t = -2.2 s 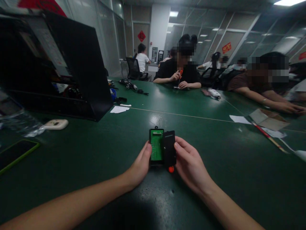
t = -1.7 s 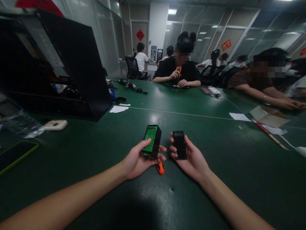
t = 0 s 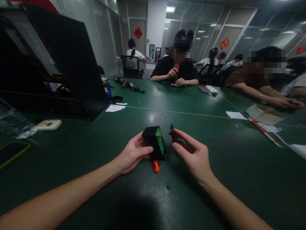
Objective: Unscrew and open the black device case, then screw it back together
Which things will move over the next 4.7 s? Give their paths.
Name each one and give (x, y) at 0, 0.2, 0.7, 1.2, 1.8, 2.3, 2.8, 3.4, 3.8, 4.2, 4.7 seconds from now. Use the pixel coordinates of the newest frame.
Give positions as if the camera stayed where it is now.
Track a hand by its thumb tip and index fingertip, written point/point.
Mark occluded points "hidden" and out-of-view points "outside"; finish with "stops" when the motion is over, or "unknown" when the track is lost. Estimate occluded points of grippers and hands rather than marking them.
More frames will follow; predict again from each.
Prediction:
black device case with green circuit board: (155, 142) (154, 144) (153, 144) (149, 147) (148, 148) (151, 148) (152, 148) (153, 148) (152, 146) (152, 157) (144, 144)
flat black case cover: (173, 139) (165, 145) (163, 146) (150, 146) (149, 146) (151, 147) (152, 148) (153, 150) (152, 147) (152, 156) (144, 143)
left hand: (154, 150)/(153, 135) (156, 153)/(154, 136) (157, 153)/(154, 136) (147, 140)/(153, 133) (154, 147)/(155, 138) (150, 139)/(150, 131) (144, 133)/(150, 131) (156, 151)/(154, 136) (154, 147)/(152, 138) (157, 160)/(158, 149) (149, 138)/(149, 132)
right hand: (172, 144)/(173, 130) (166, 150)/(165, 135) (163, 151)/(162, 137) (155, 155)/(156, 144) (155, 154)/(154, 144) (161, 150)/(159, 142) (161, 150)/(161, 143) (164, 148)/(165, 141) (161, 151)/(163, 137) (162, 152)/(161, 142) (149, 171)/(151, 149)

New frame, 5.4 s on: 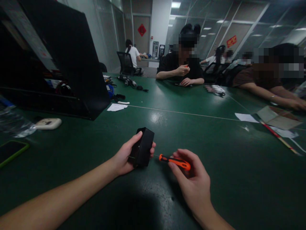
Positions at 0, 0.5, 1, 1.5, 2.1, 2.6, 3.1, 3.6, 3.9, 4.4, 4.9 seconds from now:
black device case with green circuit board: (144, 148) (149, 159) (160, 184) (158, 188) (159, 186) (158, 180) (159, 181) (159, 179) (159, 178) (158, 180) (159, 180)
flat black case cover: (140, 147) (149, 157) (160, 183) (158, 186) (159, 184) (159, 177) (160, 176) (160, 175) (159, 174) (159, 175) (159, 177)
orange and black screwdriver: (173, 162) (184, 159) (192, 168) (191, 167) (196, 171) (220, 205) hidden hidden hidden hidden hidden
left hand: (143, 132)/(153, 141) (154, 145)/(153, 142) (170, 172)/(165, 163) (167, 170)/(163, 164) (167, 172)/(164, 167) (166, 166)/(161, 150) (168, 167)/(162, 155) (166, 164)/(162, 153) (165, 165)/(161, 153) (167, 168)/(163, 155) (167, 168)/(163, 155)
right hand: (171, 162)/(176, 152) (187, 160)/(193, 145) (191, 159)/(193, 142) (186, 160)/(182, 147) (189, 163)/(185, 151) (192, 175)/(198, 154) unknown

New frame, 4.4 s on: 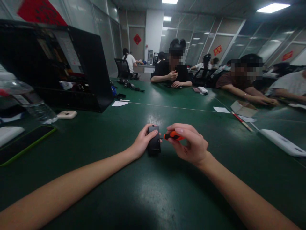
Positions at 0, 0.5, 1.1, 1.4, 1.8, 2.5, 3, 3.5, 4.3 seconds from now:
black device case with green circuit board: (153, 141) (154, 141) (156, 137) (155, 132) stops
flat black case cover: (154, 138) (154, 139) (156, 134) (155, 130) stops
orange and black screwdriver: (173, 135) (174, 138) (171, 118) (170, 121) (172, 121) (173, 119) (176, 136) (178, 123) (173, 129)
left hand: (158, 131)/(156, 127) (159, 131)/(156, 127) (161, 128)/(160, 126) (160, 123)/(158, 122) stops
right hand: (170, 140)/(173, 131) (171, 142)/(174, 131) (170, 120)/(168, 114) (170, 126)/(169, 127) (170, 121)/(167, 120) (166, 114)/(173, 112) (169, 136)/(174, 128) (171, 122)/(177, 117) (168, 130)/(172, 129)

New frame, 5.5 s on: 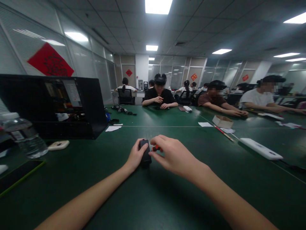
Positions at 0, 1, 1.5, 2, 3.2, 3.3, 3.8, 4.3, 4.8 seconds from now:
orange and black screwdriver: (157, 148) (159, 148) (160, 145) (162, 142) (155, 147) stops
right hand: (155, 150)/(149, 145) (155, 149)/(148, 141) (156, 144)/(156, 134) (157, 141)/(159, 138) (155, 149)/(151, 145) (156, 150)/(152, 145) (155, 149)/(151, 142) (158, 152)/(144, 141) (153, 150)/(147, 141)

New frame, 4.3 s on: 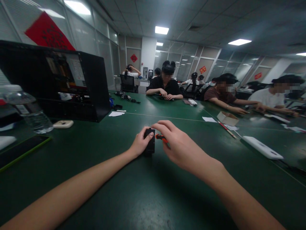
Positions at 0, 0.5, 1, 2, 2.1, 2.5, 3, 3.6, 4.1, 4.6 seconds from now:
black device case with green circuit board: (149, 142) (149, 142) (149, 141) (149, 141) (149, 141) (149, 143) (148, 145) (145, 149) (142, 153) (144, 153)
flat black case cover: (149, 141) (149, 140) (149, 139) (149, 140) (149, 140) (149, 142) (148, 145) (145, 149) (142, 153) (144, 154)
orange and black screwdriver: (162, 137) (162, 135) (163, 131) (169, 135) (172, 133) (173, 132) (173, 132) (170, 142) (174, 142) (175, 142)
left hand: (153, 133)/(153, 131) (153, 133)/(152, 131) (152, 132)/(152, 130) (155, 133)/(154, 132) (155, 134)/(154, 133) (156, 136)/(154, 135) (156, 138)/(156, 138) (154, 146)/(157, 145) (151, 154)/(156, 152) (153, 156)/(157, 152)
right hand: (165, 139)/(152, 127) (159, 137)/(154, 127) (162, 132)/(157, 124) (168, 137)/(165, 136) (172, 134)/(168, 133) (174, 131)/(169, 132) (177, 132)/(170, 133) (183, 150)/(167, 141) (170, 143)/(170, 148) unknown

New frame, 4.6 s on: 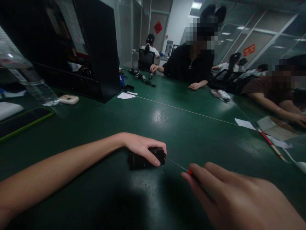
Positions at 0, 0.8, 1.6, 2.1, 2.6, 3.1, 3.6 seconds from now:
black device case with green circuit board: (147, 158) (150, 147) (154, 152) (156, 156) (159, 160) stops
flat black case cover: (147, 159) (151, 146) (155, 151) (157, 155) (160, 159) stops
orange and black screwdriver: (194, 155) (197, 157) (196, 156) (199, 158) (199, 163) (196, 161) (183, 158)
left hand: (158, 167)/(164, 160) (157, 158)/(170, 135) unknown

